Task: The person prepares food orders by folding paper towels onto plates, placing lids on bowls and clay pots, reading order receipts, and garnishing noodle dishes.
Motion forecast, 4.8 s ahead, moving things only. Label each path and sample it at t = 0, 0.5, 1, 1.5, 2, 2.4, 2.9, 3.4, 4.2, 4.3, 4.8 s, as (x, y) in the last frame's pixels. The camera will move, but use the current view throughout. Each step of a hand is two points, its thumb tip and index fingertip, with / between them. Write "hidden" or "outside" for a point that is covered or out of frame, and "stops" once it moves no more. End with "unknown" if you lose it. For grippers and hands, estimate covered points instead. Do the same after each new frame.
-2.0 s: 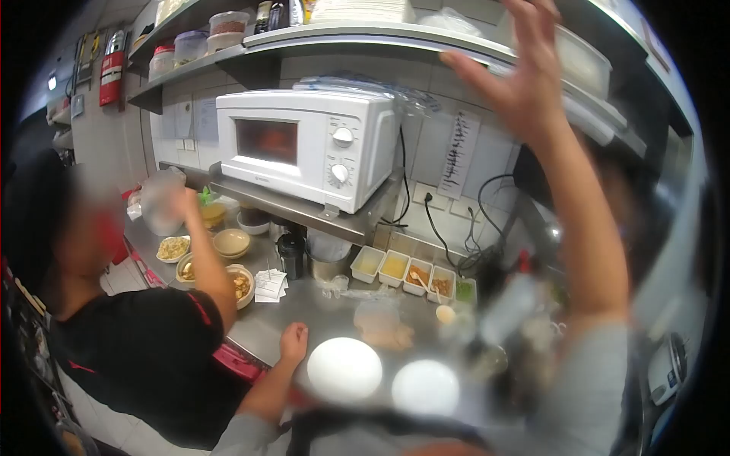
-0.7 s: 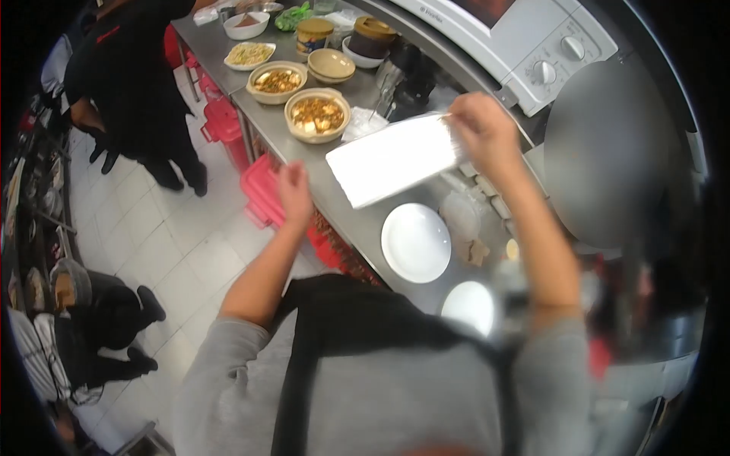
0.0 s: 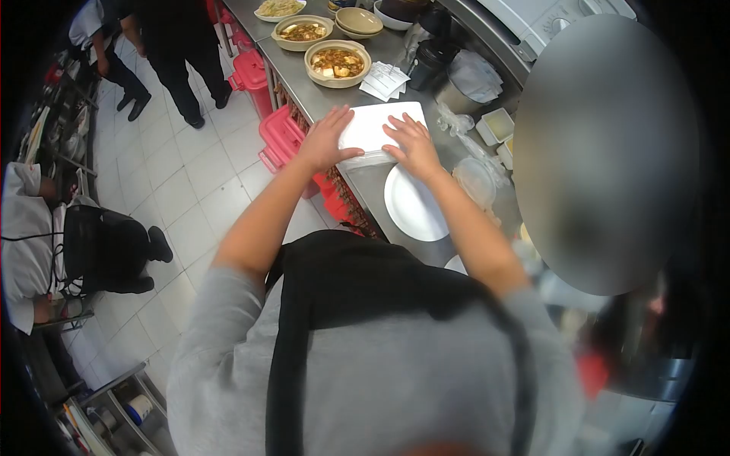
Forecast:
pack of white paper towels: (380, 132) (395, 92) (381, 107) (367, 124) (368, 125) (374, 128) (373, 139) stops
left hand: (359, 150)/(352, 112) (342, 107)/(323, 84) (359, 104)/(355, 88) (353, 127)/(357, 111) (358, 128)/(358, 120) (364, 122)/(365, 118) (372, 131)/(372, 127) (375, 159)/(373, 154) (351, 145)/(352, 122) (358, 167)/(363, 127) (354, 169)/(359, 122)
right hand: (385, 149)/(385, 127) (426, 83)/(423, 83) (440, 105)/(453, 97) (366, 137)/(365, 129) (367, 133)/(370, 124) (376, 116)/(378, 113) (378, 125)/(377, 127) (383, 158)/(388, 160) (389, 139)/(387, 130) (382, 151)/(377, 129) (379, 155)/(375, 141)

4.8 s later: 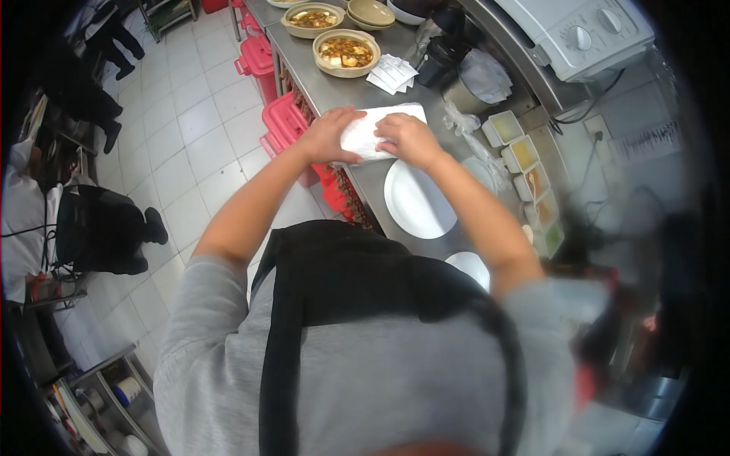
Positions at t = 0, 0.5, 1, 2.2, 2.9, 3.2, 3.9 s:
pack of white paper towels: (378, 133) (381, 134) (385, 132) (387, 133) (413, 129) (422, 131) (396, 129)
white paper towel: hidden hidden hidden (388, 103) (431, 96) (422, 99) (450, 88)
left hand: (356, 161)/(363, 113) (355, 160)/(366, 111) (356, 143)/(367, 104) (364, 136)/(372, 92) (389, 148)/(408, 110) (415, 112)/(409, 77) (400, 114)/(400, 93)
right hand: (382, 148)/(379, 133) (387, 130)/(388, 126) (415, 108)/(418, 102) (402, 101)/(404, 96) (470, 93)/(462, 92) (435, 95)/(445, 89) (451, 107)/(455, 103)

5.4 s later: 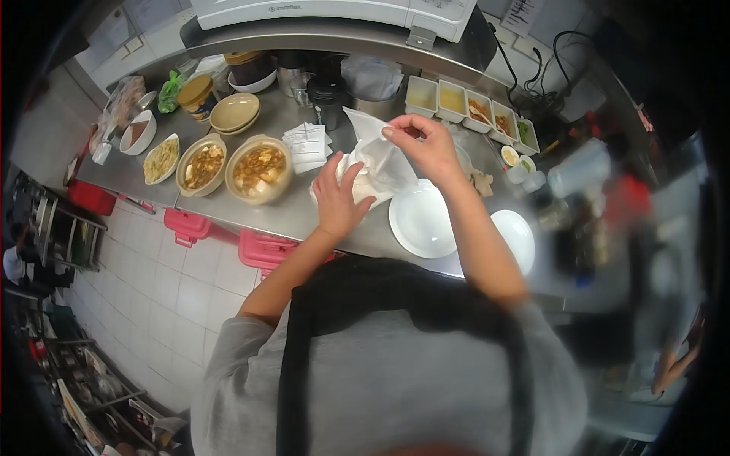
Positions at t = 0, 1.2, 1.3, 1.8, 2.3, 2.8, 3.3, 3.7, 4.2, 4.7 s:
pack of white paper towels: (356, 187) (348, 197) (348, 196) (338, 202) (360, 209) (368, 206) (375, 183) stops
white paper towel: (376, 146) (348, 147) (345, 146) (370, 139) (402, 162) (376, 144) (474, 132) (497, 193) (529, 218) (525, 230)
left hand: (370, 197)/(358, 164) (338, 171)/(334, 164) (333, 174)/(330, 166) (362, 191)/(357, 167) (352, 192)/(347, 178) (374, 209)/(348, 188) (366, 170)/(313, 125) (483, 189)/(478, 175) (470, 187)/(461, 191) (506, 215)/(496, 212)
right hand: (388, 133)/(389, 130) (362, 146)/(365, 137) (377, 136)/(382, 134) (389, 142)/(388, 142) (450, 147)/(447, 143) (410, 120)/(419, 122) (535, 115)/(528, 112) (544, 180)/(533, 172) (557, 219)/(552, 217) (549, 225)/(542, 222)

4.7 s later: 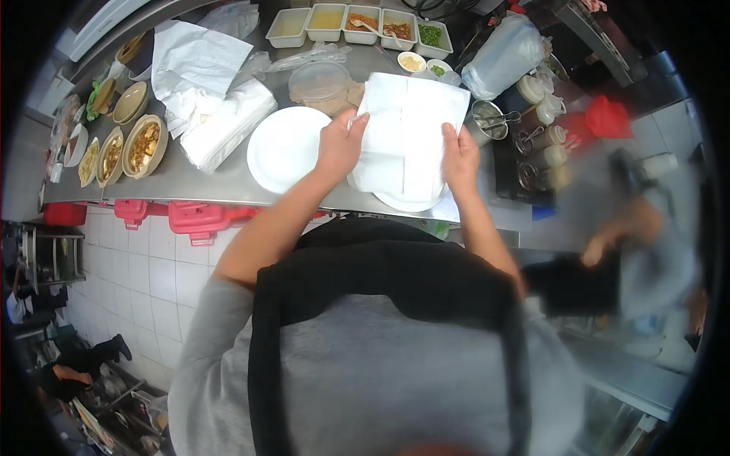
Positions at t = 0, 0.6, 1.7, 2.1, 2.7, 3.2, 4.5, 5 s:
white paper towel: (407, 137) (394, 150) (411, 151) (416, 132) (408, 142) (407, 159) stops
clay pot of mapo tofu: (145, 146) (145, 146) (145, 146) (145, 146) (145, 146) (145, 146) (148, 169) (296, 136)
left hand: (367, 120)/(360, 121) (378, 132)/(385, 132) (406, 195)/(421, 170) (401, 126)/(385, 101) (393, 148)/(390, 116) (389, 177)/(395, 154) (127, 195)/(134, 182) (254, 160)/(265, 140)
right hand: (444, 125)/(438, 124) (405, 156)/(423, 130) (422, 132)/(438, 119) (440, 108)/(439, 106) (427, 141)/(434, 120) (421, 158)/(424, 136) (379, 142)/(392, 131) (422, 139)/(417, 128)

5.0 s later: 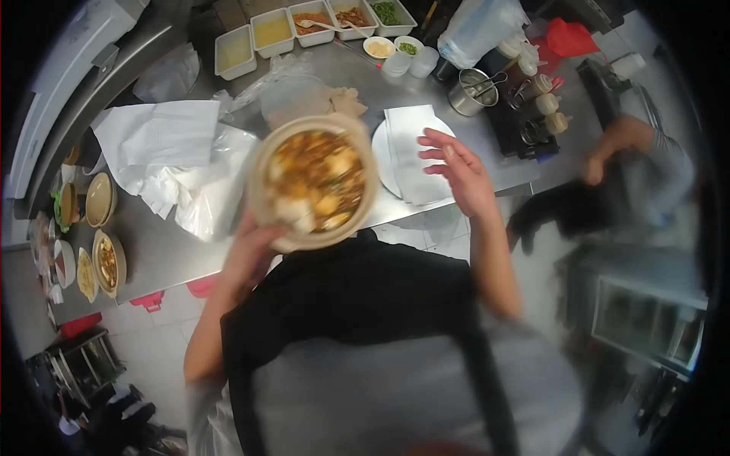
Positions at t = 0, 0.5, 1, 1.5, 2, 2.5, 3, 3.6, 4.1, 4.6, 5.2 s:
white paper towel: (157, 139) (157, 139) (157, 139) (157, 139) (157, 139) (157, 139) (157, 139) (157, 139) (157, 139) (146, 131) (84, 164)
clay pot of mapo tofu: (313, 181) (430, 151) stops
brown wiping cloth: (336, 104) (336, 104) (366, 74) (483, 97) (450, 123) (469, 151) (487, 153) (482, 159) (475, 165) stops
left hand: (284, 228)/(279, 195) (413, 178)/(394, 147) (372, 81)/(368, 68) (397, 128)/(401, 109) (394, 124)/(400, 110) (396, 125)/(401, 111) (397, 130)/(391, 111) (201, 241)/(183, 230) (94, 333)/(88, 333) (101, 329)/(95, 327) (77, 268)/(42, 212)
right hand: (445, 146)/(431, 131) (476, 141)/(460, 135) (385, 85)/(378, 70) (506, 78)/(508, 67) (453, 129)/(445, 124) (470, 142)/(465, 141) (505, 138)/(501, 132) (499, 149)/(504, 110) unknown

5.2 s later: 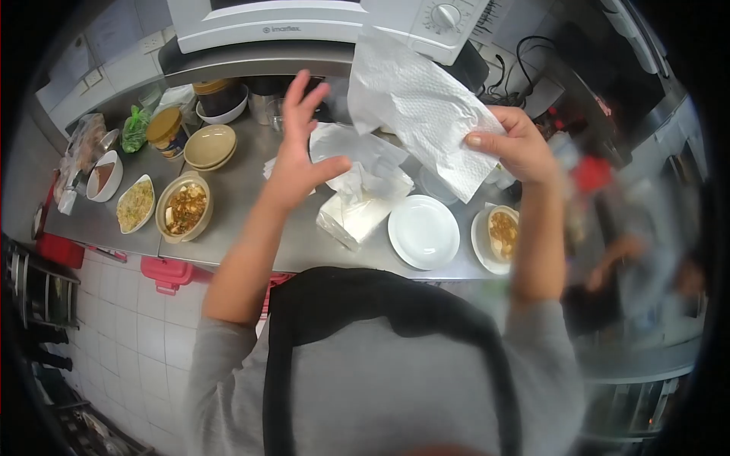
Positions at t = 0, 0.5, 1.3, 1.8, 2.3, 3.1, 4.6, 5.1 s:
white paper towel: (422, 111) (453, 166) (490, 214) (487, 231) (421, 231) (428, 223) hidden hidden
clay pot of mapo tofu: (185, 207) (185, 207) (185, 207) (185, 207) (185, 207) (185, 207) (441, 222) (435, 224)
brown wiping cloth: (539, 247) (539, 247) (539, 247) (539, 247) (539, 247) hidden (555, 237) (531, 166)
left hand: (351, 157)/(301, 80) (449, 166)/(419, 108) (488, 227)/(486, 202) (476, 230)/(478, 223) (428, 252)/(425, 238) (221, 236)/(204, 244) (438, 239)/(418, 232) (412, 250)/(394, 235)
right hand: (471, 140)/(457, 127) (508, 207)/(518, 169) (538, 219)/(536, 203) (534, 231)/(534, 223) (450, 210)/(446, 196) (417, 232)/(416, 202) (578, 222)/(577, 216) (557, 147)/(558, 137)

